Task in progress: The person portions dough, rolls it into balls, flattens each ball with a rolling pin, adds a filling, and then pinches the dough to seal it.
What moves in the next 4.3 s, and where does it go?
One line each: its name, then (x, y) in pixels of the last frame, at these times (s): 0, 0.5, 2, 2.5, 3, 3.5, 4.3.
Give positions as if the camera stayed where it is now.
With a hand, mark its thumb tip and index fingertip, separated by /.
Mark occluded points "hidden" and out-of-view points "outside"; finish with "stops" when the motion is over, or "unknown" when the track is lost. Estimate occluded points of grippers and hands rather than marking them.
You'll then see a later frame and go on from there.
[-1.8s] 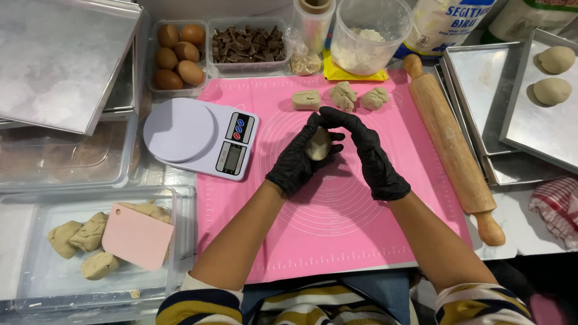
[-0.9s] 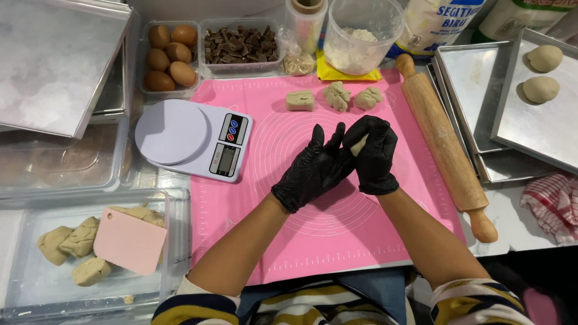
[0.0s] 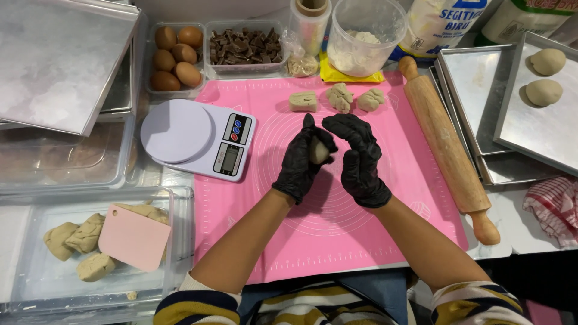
beige dough piece: (318, 151) (354, 150) (333, 154) (335, 159) (314, 159) (328, 146) (318, 159)
left hand: (317, 125)/(331, 134) (329, 128)/(349, 124) (336, 121)/(356, 119) (309, 111)/(337, 126) (313, 132)/(323, 133) (300, 119)/(293, 100) (277, 112)/(279, 97)
right hand: (353, 153)/(329, 122) (346, 131)/(335, 112) (336, 155)/(320, 126) (346, 148)/(320, 128) (389, 134)/(347, 108) (316, 153)/(311, 129) (310, 166)/(305, 157)

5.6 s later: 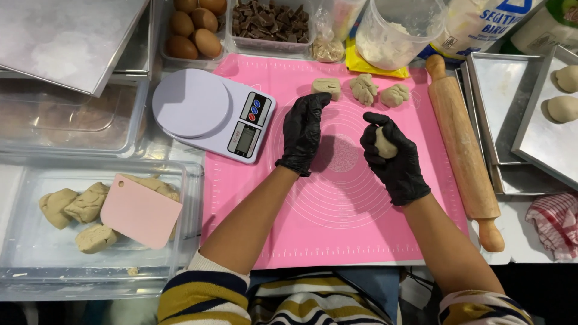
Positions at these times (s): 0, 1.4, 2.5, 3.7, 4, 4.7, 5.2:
beige dough piece: (386, 143) (382, 151) (361, 147) (344, 146) (329, 163) (348, 143) hidden
left hand: (318, 99)/(330, 97) (319, 100)/(329, 97) (318, 100)/(329, 98) (317, 98)/(327, 95) (310, 99)/(322, 95) (302, 91)/(311, 86) (307, 94)/(316, 89)
right hand: (387, 128)/(367, 116) (368, 144)/(365, 142) (347, 157)/(347, 123) (334, 158)/(332, 126) (313, 171)/(313, 159) (333, 151)/(337, 117) (309, 181)/(312, 163)

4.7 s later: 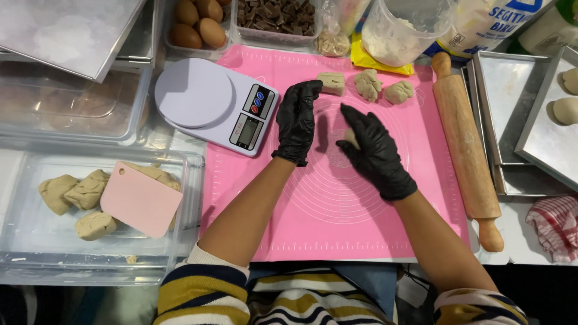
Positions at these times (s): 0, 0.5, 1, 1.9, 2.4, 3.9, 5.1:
beige dough piece: (352, 138) hidden hidden (353, 154) (366, 151) stops
wooden rolling pin: (466, 147) (466, 147) (466, 147) (466, 147) (466, 147) (429, 154) (379, 155)
left hand: (308, 83)/(317, 78) (313, 87)/(322, 81) (311, 85)/(320, 81) (316, 84)/(325, 82) (350, 111)/(350, 102) (375, 167)/(393, 143) (349, 139)/(335, 146)
right hand: (337, 145)/(343, 111) (312, 175)/(315, 156) (318, 182)/(321, 160) (351, 168)/(356, 125) (420, 151)/(438, 119) (462, 180)/(467, 137) (422, 142)/(422, 145)

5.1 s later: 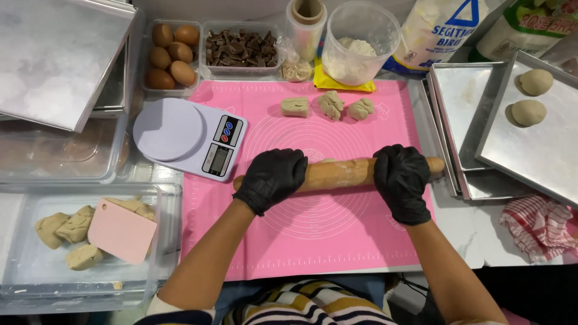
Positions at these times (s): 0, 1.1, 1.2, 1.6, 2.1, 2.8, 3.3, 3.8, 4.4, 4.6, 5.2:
wooden rolling pin: (340, 174) (330, 157) (331, 153) (340, 182) (329, 151) (335, 189) (332, 158) (335, 199) (333, 161) (336, 172) (340, 189)
left hand: (305, 163)/(296, 170) (302, 126)/(292, 139) (300, 124)/(291, 139) (302, 142)/(294, 146) (294, 122)/(289, 125) (303, 188)/(305, 161) (295, 129)/(298, 114) (309, 211)/(308, 178) (306, 140)/(310, 111) (309, 163)/(312, 131) (322, 203)/(315, 157)
right hand: (380, 158)/(383, 160) (369, 129)/(377, 138) (365, 122)/(376, 129) (380, 169)/(377, 161) (357, 117)/(367, 120) (371, 188)/(364, 163) (354, 132)/(360, 128) (368, 204)/(371, 177) (358, 137)/(353, 119) (364, 159)/(356, 135) (358, 198)/(366, 166)

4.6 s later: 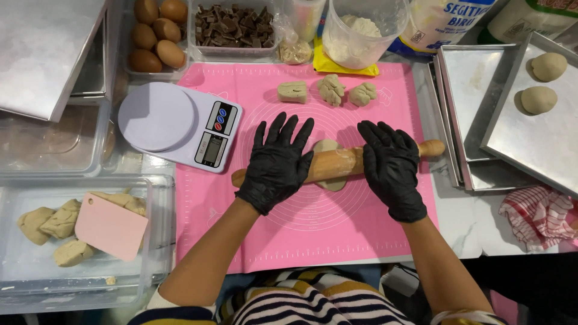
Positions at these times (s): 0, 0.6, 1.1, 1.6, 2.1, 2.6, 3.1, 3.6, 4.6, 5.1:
beige dough piece: (329, 166) (329, 166) (329, 166) (329, 166) (328, 173) (334, 175) (322, 181) stops
wooden rolling pin: (338, 163) (342, 182) (337, 152) (342, 189) (346, 216) (347, 229) (348, 222) (338, 177) (335, 173) (337, 195)
left hand: (310, 153)/(313, 120) (323, 196)/(316, 148) (315, 133)/(312, 97) (329, 215)/(324, 164) (334, 159)/(337, 127) (342, 159)/(340, 153) (300, 182)/(297, 152) (319, 165)/(305, 161) (312, 153)/(309, 119) (321, 197)/(320, 159)
right hand: (367, 149)/(359, 124) (360, 190)/(369, 157) (355, 128)/(354, 119) (362, 193)/(366, 166) (359, 226)/(370, 207) (354, 238)/(366, 209) (359, 236)/(363, 200) (353, 195)/(352, 156) (359, 151)/(363, 148) (367, 189)/(367, 160)

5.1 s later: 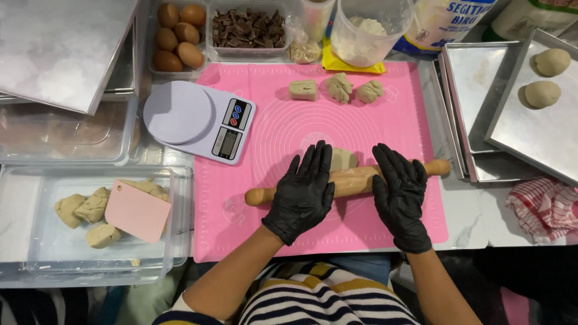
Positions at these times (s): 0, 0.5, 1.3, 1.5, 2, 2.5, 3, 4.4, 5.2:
wooden rolling pin: (348, 181) (345, 164) (343, 161) (347, 172) (343, 164) (345, 174) (348, 191) (354, 208) (356, 221)
left hand: (332, 183)/(332, 147) (325, 150)/(320, 118) (303, 156)/(304, 127) (306, 178)/(307, 145) (306, 155)/(302, 124) (312, 176)/(312, 144) (317, 207)/(319, 174) (315, 221)/(318, 187) (332, 171)/(329, 154)
right hand: (376, 177)/(376, 149) (365, 138)/(361, 115) (360, 130)/(357, 110) (369, 154)/(361, 131) (362, 136)/(357, 114) (367, 157)/(362, 131) (373, 184)/(374, 155) (374, 216)/(379, 191) (370, 222)/(377, 201)

